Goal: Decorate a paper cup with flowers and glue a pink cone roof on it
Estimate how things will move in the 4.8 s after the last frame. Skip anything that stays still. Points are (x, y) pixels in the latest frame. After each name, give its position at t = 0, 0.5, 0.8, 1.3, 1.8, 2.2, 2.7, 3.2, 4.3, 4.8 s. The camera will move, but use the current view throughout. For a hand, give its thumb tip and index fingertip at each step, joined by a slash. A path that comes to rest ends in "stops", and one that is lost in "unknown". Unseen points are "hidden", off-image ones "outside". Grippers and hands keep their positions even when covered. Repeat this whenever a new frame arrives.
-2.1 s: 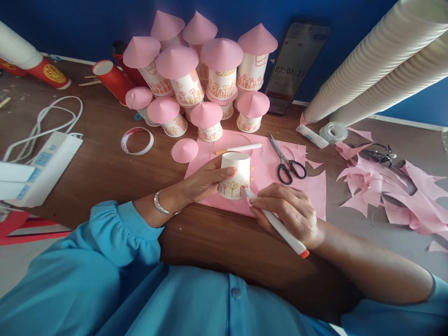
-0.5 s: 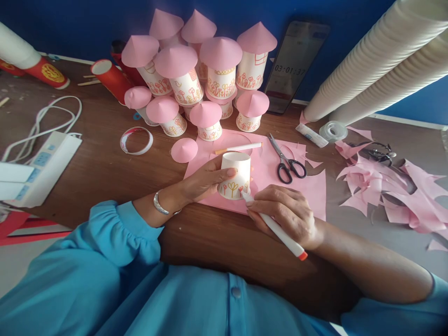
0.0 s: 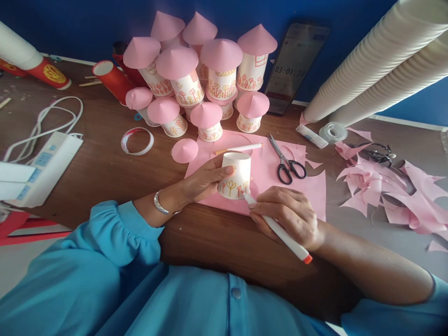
left hand: (235, 167)/(249, 160) (233, 164)/(249, 153) (236, 168)/(249, 155) (236, 169)/(249, 154) (237, 171)/(249, 155) (236, 171)/(249, 154) (236, 170)/(250, 155) (238, 172)/(251, 153) (231, 163)/(246, 146) (236, 170)/(246, 151)

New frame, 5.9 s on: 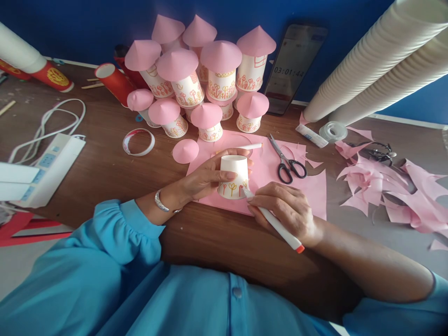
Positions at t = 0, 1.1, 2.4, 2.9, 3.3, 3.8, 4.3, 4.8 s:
white marker with orange-red end: (274, 220) (275, 225) (278, 229) (272, 231) (274, 223) stops
right hand: (252, 202)/(250, 205) (252, 205)/(252, 209) (252, 209)/(252, 213) (248, 215)/(248, 217) (251, 206)/(251, 208) stops

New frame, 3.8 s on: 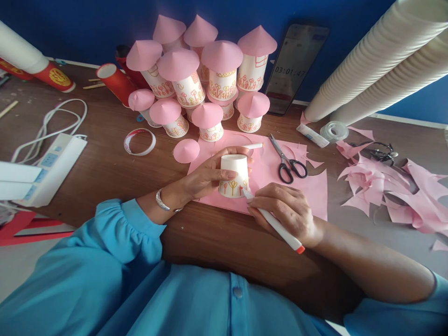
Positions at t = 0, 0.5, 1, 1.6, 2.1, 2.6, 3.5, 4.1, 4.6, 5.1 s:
white marker with orange-red end: (274, 221) (273, 220) (274, 222) (275, 224) (273, 223) (273, 224) (273, 231) (275, 224) stops
right hand: (252, 204)/(250, 206) (251, 202)/(251, 204) (253, 203)/(252, 207) (252, 204)/(252, 208) (251, 204)/(250, 207) (251, 205)/(250, 210) (249, 214)/(249, 217) (252, 206)/(251, 208) (250, 204)/(251, 207) (253, 201)/(253, 205)

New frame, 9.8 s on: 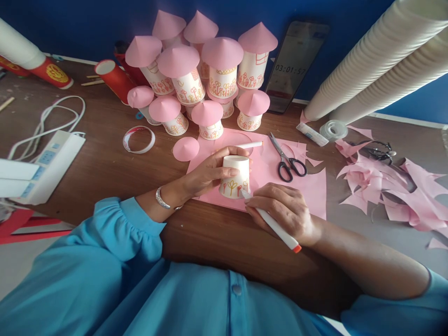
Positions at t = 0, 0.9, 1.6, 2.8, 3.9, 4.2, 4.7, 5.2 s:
white paper cup with drawn flowers: (235, 176) (236, 177) (233, 175) (233, 175) (239, 161) (242, 164) (240, 161) (239, 161)
white marker with orange-red end: (271, 221) (271, 222) (272, 228) (273, 226) (270, 223) (272, 223) (280, 220) (283, 217)
left hand: (239, 173)/(246, 155) (240, 173)/(248, 155) (235, 169)/(245, 154) (235, 170)/(244, 149) (233, 155)/(249, 148) (241, 186)/(253, 150) stops
right hand: (249, 203)/(249, 205) (249, 204)/(248, 208) (249, 211)/(249, 215) (250, 208)/(251, 211) (248, 215)/(248, 211) (247, 213)/(249, 210) (255, 207)/(257, 204) (258, 201)/(258, 200)

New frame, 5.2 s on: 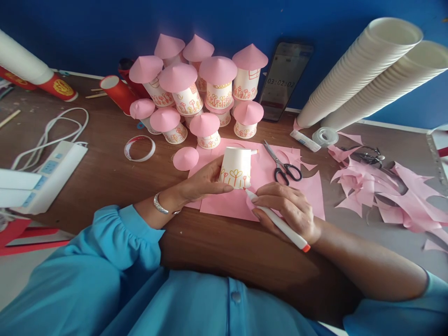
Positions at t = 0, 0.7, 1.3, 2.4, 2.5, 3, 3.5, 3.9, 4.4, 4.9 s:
left hand: (236, 189)/(247, 160) (237, 191)/(247, 163) (237, 199)/(248, 161) (241, 204)/(248, 151) (241, 204)/(247, 154) (240, 202)/(246, 159) stops

